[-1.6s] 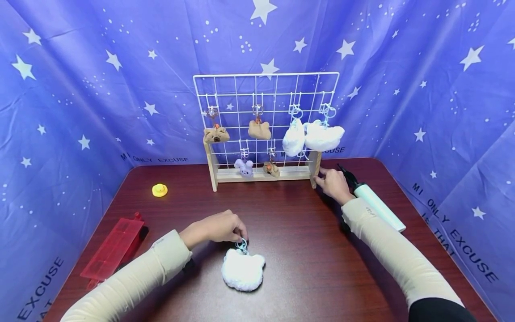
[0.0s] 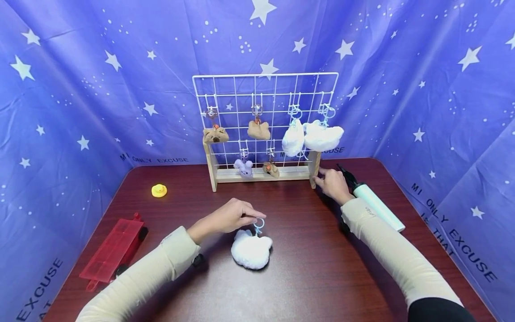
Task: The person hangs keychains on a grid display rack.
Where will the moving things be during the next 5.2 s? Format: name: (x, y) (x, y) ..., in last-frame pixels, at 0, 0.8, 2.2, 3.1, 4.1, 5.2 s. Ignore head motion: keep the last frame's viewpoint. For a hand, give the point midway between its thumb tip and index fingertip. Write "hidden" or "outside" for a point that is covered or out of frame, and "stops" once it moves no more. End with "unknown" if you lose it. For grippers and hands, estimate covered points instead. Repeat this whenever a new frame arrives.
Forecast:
white plush keychain with blue ring: (251, 250) (263, 234) (287, 206) (295, 199) (301, 187) (306, 180)
left hand: (265, 220) (274, 208) (294, 184) (302, 176) (310, 167) (311, 158)

